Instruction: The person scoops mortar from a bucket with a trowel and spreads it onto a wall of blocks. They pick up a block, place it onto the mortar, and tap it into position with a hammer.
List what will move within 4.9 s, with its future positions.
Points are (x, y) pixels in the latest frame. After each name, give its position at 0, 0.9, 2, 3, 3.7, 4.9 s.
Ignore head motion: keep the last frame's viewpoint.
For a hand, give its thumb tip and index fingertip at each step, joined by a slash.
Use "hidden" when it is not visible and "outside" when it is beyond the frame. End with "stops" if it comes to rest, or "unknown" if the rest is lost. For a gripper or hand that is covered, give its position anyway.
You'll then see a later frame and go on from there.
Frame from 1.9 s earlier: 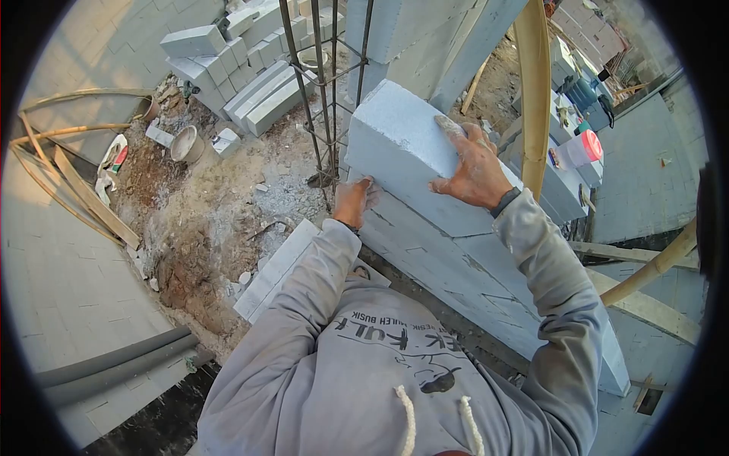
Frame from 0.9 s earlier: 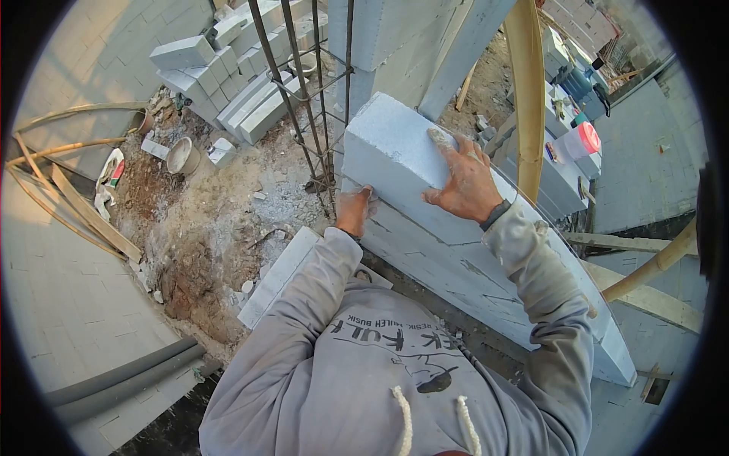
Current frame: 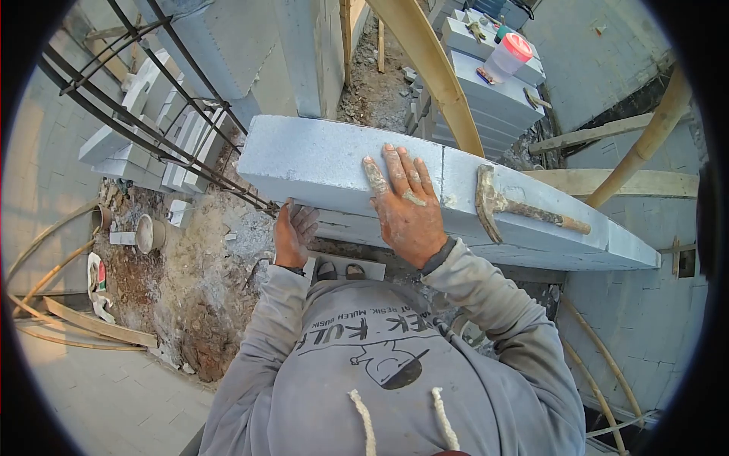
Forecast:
light gray concrete block: (339, 165) (339, 166) (328, 167) (317, 165) (317, 165) (338, 164)
left hand: (286, 203)/(299, 201) (277, 196)/(299, 203) (254, 194)/(263, 193) (294, 105)/(293, 106) (289, 98)/(296, 107) (254, 152)/(256, 148)
right hand: (383, 202)/(372, 164) (382, 198)/(373, 160) (377, 159)/(381, 136) (335, 102)/(334, 109) (338, 91)/(338, 100) (429, 211)/(436, 179)

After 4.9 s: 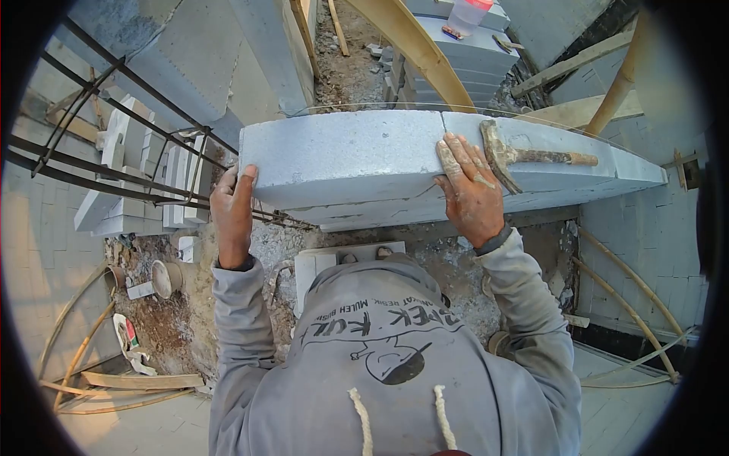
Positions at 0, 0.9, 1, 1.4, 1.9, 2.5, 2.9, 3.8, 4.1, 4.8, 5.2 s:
claw hammer: (533, 156) (533, 156) (533, 156) (533, 156) (533, 156) (534, 156) (531, 162) (365, 242) (376, 236) (422, 148) (455, 142)
left hand: (250, 168)/(250, 164) (254, 168)/(253, 165) (254, 168)/(253, 163) (256, 168)/(256, 164) (255, 168)/(249, 163) (259, 174)/(246, 160) (259, 176)/(245, 160) (262, 177)/(247, 162) stops
right hand: (444, 180)/(444, 147) (444, 181)/(445, 145) (442, 181)/(445, 145) (443, 184)/(449, 148) (446, 178)/(453, 141) (552, 164)/(541, 141) (545, 174)/(543, 157) (363, 253)/(357, 238) (371, 246)/(368, 232) (441, 156)/(447, 162) (462, 156)/(464, 156)

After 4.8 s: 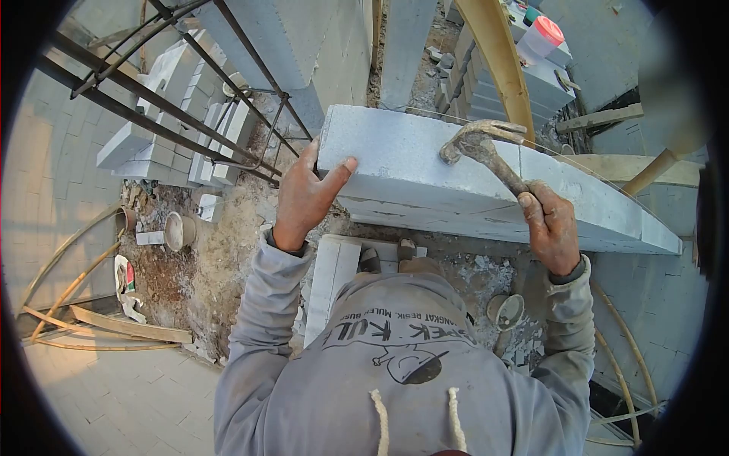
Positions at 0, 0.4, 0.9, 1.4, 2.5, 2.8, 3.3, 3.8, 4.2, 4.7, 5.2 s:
light gray concrete block: (416, 157) (423, 159) (427, 162) (428, 165) (420, 174) stops
claw hammer: (509, 179) (535, 181) (592, 201) (578, 196) (569, 155) stops
masonry trowel: hidden hidden hidden hidden (507, 325) (507, 325) (501, 320) (502, 321) (529, 335) (522, 328) (515, 319)
left hand: (351, 161)/(333, 143) (357, 161)/(336, 141) (360, 158)/(341, 147) (351, 161)/(337, 154) (362, 285)/(360, 283) (412, 278)/(405, 274) (498, 305)/(490, 298) (492, 325)/(484, 318) (500, 326)/(494, 321) (506, 314)/(499, 309) (490, 324)/(484, 322)
right hand: (529, 194)/(528, 199) (543, 198)/(541, 196) (597, 210)/(600, 199) (590, 211)/(593, 195) (511, 353)/(511, 351) (518, 337)/(519, 336) (494, 315)/(494, 316) (492, 313)/(490, 313) (532, 345)/(528, 344) (518, 339)/(515, 341) (513, 327)/(509, 330)

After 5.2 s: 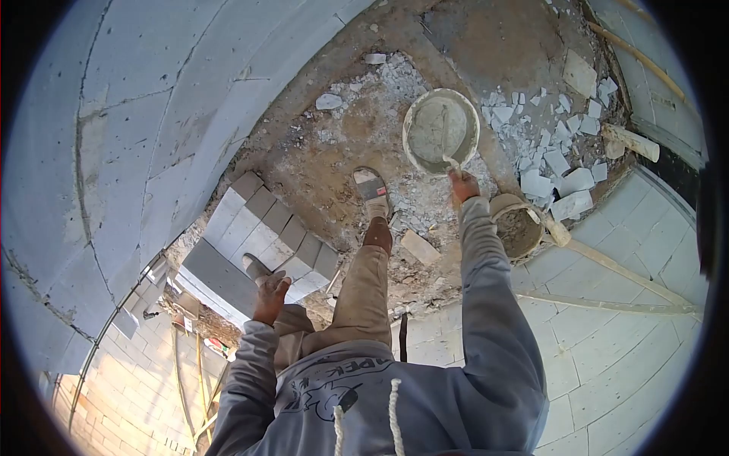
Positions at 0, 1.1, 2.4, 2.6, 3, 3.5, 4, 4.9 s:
masonry trowel: (447, 150) (448, 163) (223, 266) (96, 391) (95, 364) (101, 344) (90, 344) (102, 335)
left hand: (285, 280)/(283, 275) (295, 262)/(292, 257) (232, 299)/(232, 278) (210, 323)/(211, 307) (234, 336)/(240, 329) (231, 332)/(239, 326) (225, 321)/(233, 317) (249, 331)/(257, 327)
right hand: (448, 172)/(454, 175) (459, 177)/(466, 171) (298, 346)/(291, 306) (160, 435)/(145, 398) (121, 383)/(115, 372) (111, 352)/(102, 342) (99, 351)/(90, 345) (114, 340)/(103, 331)

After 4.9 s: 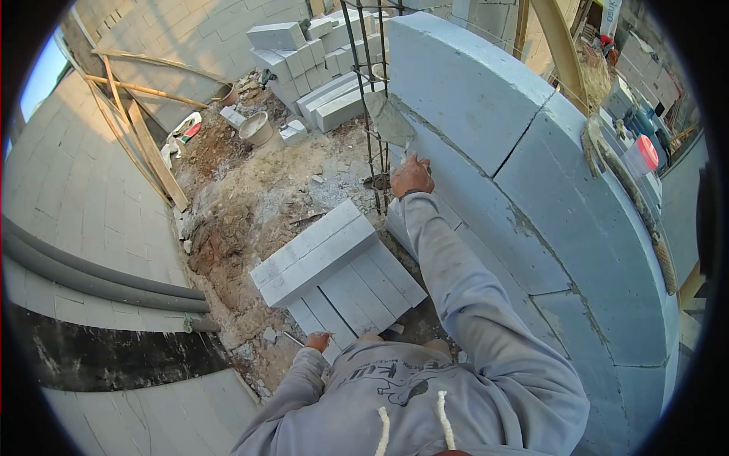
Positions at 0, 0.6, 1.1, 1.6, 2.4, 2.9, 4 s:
masonry trowel: (398, 130) (415, 143) (444, 174) (473, 208) (436, 173) (459, 165) (424, 148)
left hand: (329, 331)/(328, 335) (337, 310)/(337, 316) (339, 313)/(337, 319) (344, 305)/(342, 312) (343, 311)/(341, 317) (340, 321)/(336, 329) (331, 331)/(325, 334)
right hand: (398, 172)/(414, 156) (411, 184)/(428, 172) (431, 213)/(448, 206) (462, 246)/(479, 239) (430, 212)/(446, 205) (460, 195)/(459, 198) (415, 186)/(431, 178)

